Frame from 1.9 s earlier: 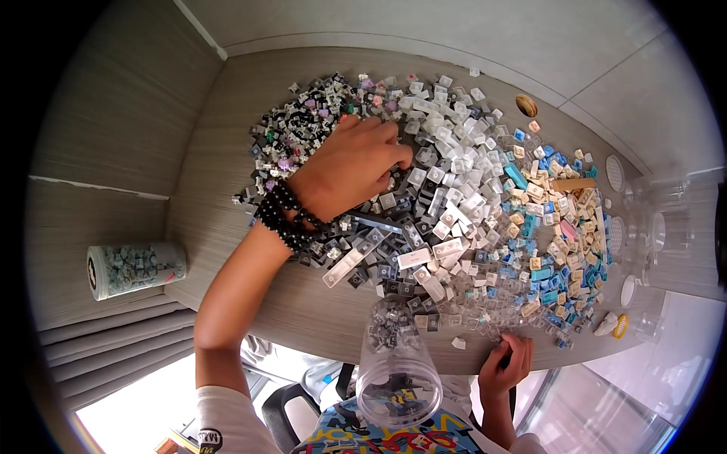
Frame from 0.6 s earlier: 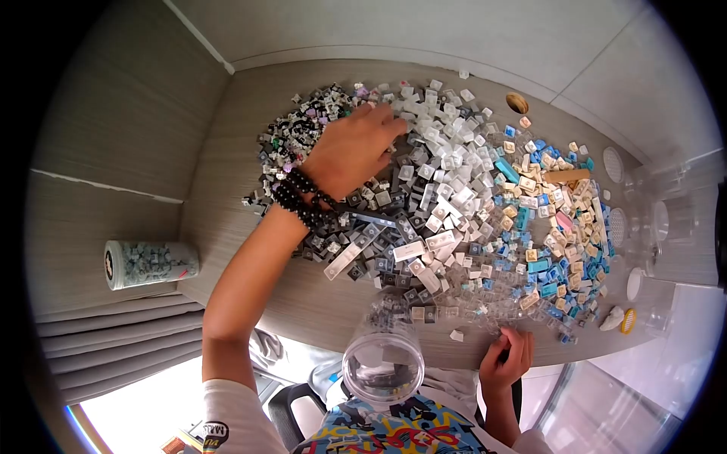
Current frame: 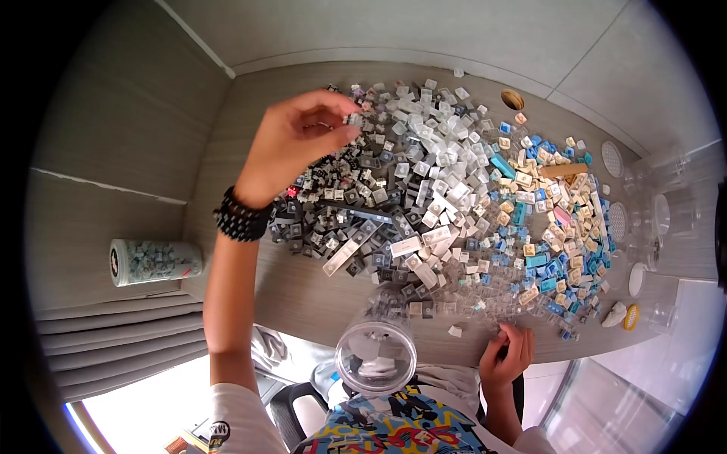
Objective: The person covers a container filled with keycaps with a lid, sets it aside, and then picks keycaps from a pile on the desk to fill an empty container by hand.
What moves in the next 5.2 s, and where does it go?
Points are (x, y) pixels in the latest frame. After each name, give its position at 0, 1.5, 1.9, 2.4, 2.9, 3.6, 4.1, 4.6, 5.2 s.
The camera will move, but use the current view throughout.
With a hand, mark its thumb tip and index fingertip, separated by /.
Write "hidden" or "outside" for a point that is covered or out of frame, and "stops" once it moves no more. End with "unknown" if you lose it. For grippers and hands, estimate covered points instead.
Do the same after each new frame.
black and white keyboard switch: hidden (480, 321) (481, 322) (443, 384) hidden hidden hidden hidden hidden
black and white keyboard switch: hidden hidden hidden hidden hidden (319, 153) (292, 326) (386, 393) hidden
left hand: (353, 132)/(355, 114) (356, 191)/(353, 177) (315, 239)/(316, 233) (340, 301)/(343, 299) (290, 200)/(287, 185) (317, 163)/(316, 150) (286, 339)/(271, 283) (376, 405)/(372, 393) (319, 165)/(313, 156)
right hand: (505, 332)/(503, 326) (500, 332)/(504, 324) (473, 329)/(488, 316) (408, 394)/(431, 371) (481, 346)/(482, 332) (472, 344)/(471, 337) stops

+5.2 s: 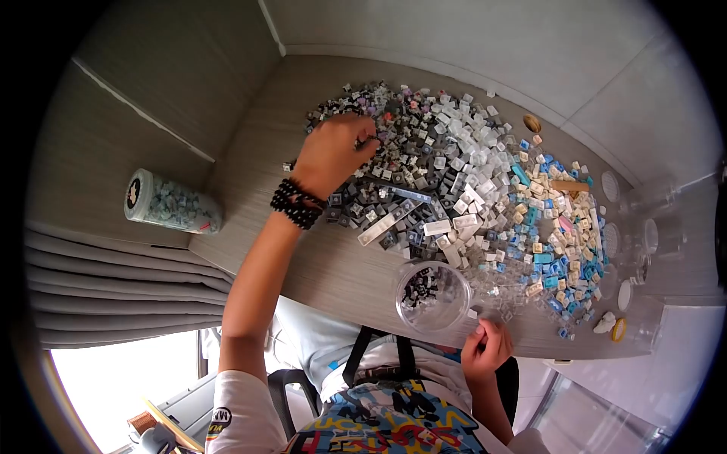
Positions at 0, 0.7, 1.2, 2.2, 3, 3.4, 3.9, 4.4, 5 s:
black and white keyboard switch: hidden hidden hidden hidden hidden (355, 149) (410, 288) (426, 324) hidden
left hand: (373, 143)/(368, 134) (366, 157)/(362, 140) (369, 156)/(365, 140) (417, 306)/(402, 257) (348, 150)/(354, 143) (349, 156)/(354, 147) (406, 294)/(402, 267) (414, 343)/(419, 302) (403, 164)/(406, 149)

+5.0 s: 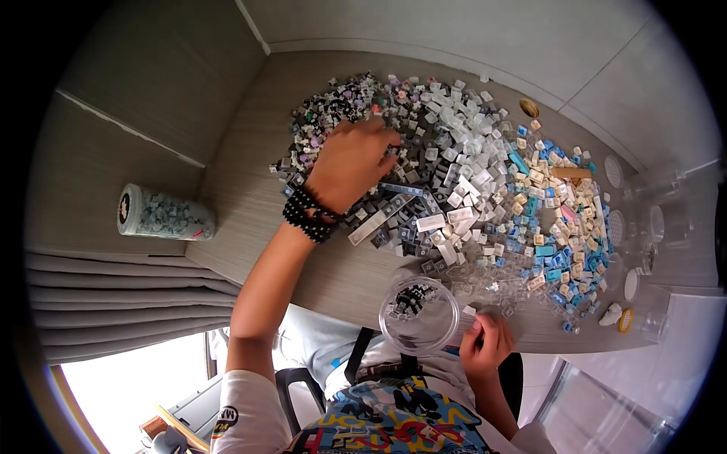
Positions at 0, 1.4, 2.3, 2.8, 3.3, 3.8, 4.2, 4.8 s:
black and white keyboard switch: hidden hidden hidden hidden (391, 139) (376, 128) (426, 312) hidden
left hand: (392, 158)/(393, 142) (376, 141)/(382, 122) (378, 146)/(385, 128) (383, 148)/(400, 129) (387, 147)/(397, 134) (369, 140)/(376, 119) (396, 352)/(420, 327) (414, 340)/(444, 327)

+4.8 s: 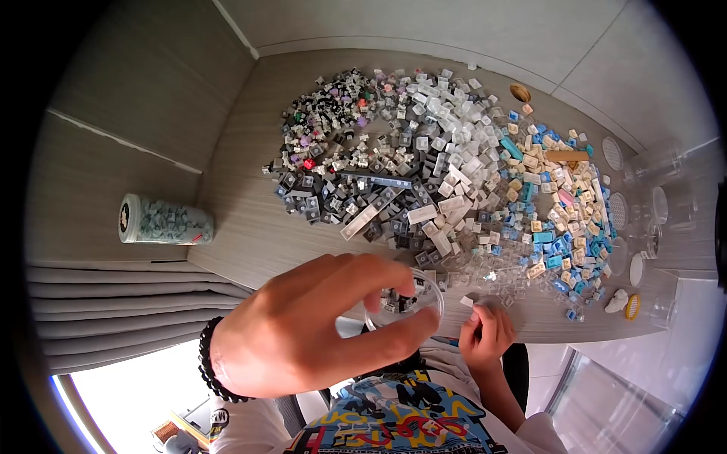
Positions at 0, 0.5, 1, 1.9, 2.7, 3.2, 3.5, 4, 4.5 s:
black and white keyboard switch: hidden hidden hidden (373, 139) (405, 328) hidden hidden hidden hidden
left hand: (397, 332)/(424, 317) (376, 116)/(384, 98) (387, 132)/(396, 117) (371, 149)/(374, 134) (411, 341)/(390, 304) (400, 338)/(425, 313) (397, 322)/(416, 304) (358, 162)/(359, 147) (351, 163)/(346, 135)

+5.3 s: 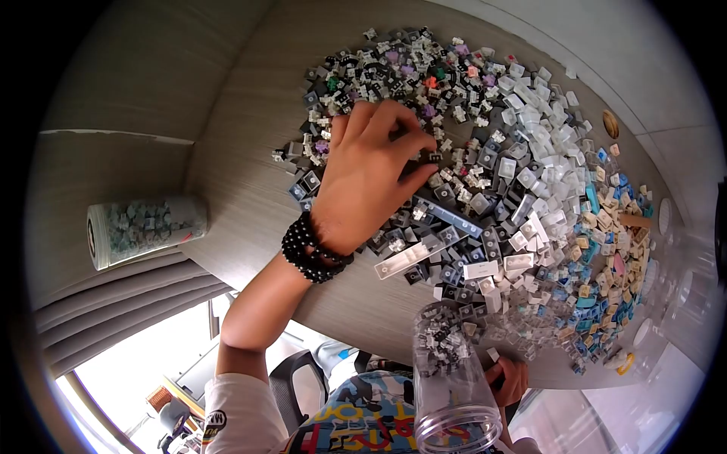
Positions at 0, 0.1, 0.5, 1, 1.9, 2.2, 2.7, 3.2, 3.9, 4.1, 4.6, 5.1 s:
handful of black and white keyboard switches: (433, 158) (434, 157) (358, 85) hidden hidden (412, 136) (335, 112) (241, 96) (256, 157) (215, 164) (285, 95) (309, 88)
left hand: (422, 167)/(428, 146) (420, 166)/(428, 145) (342, 87)/(365, 76) (421, 142)/(416, 116) (429, 142)/(410, 120) (418, 140)/(404, 128) (413, 118)/(402, 116) (211, 81)/(223, 77) (272, 157)/(261, 155) (212, 164)/(229, 160) (310, 82)/(308, 93) (335, 85)/(321, 93)

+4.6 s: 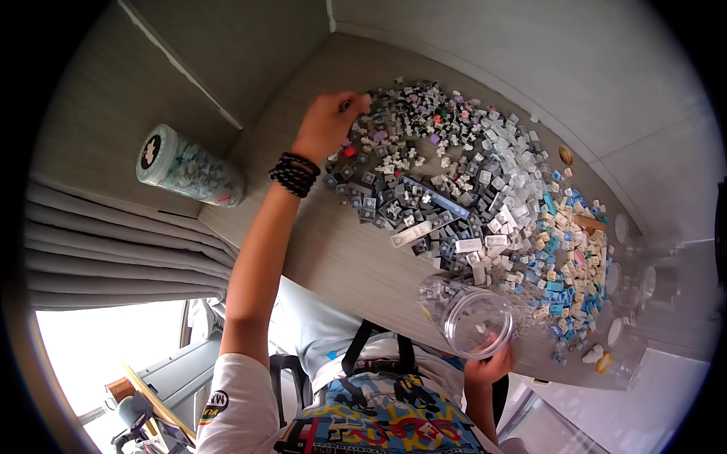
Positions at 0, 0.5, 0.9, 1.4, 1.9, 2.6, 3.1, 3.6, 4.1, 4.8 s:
handful of black and white keyboard switches: (345, 106) (359, 107) (329, 92) (348, 95) (372, 114) (361, 102) (352, 91) (369, 94) stops
left hand: (367, 101)/(360, 109) (379, 108)/(365, 112) (317, 73)/(335, 74) (350, 72)/(350, 75) (384, 121)/(374, 118) (384, 132)/(373, 124) (354, 76)/(364, 85) (373, 70)/(379, 80) (402, 121)/(398, 111) (376, 75)/(384, 84)

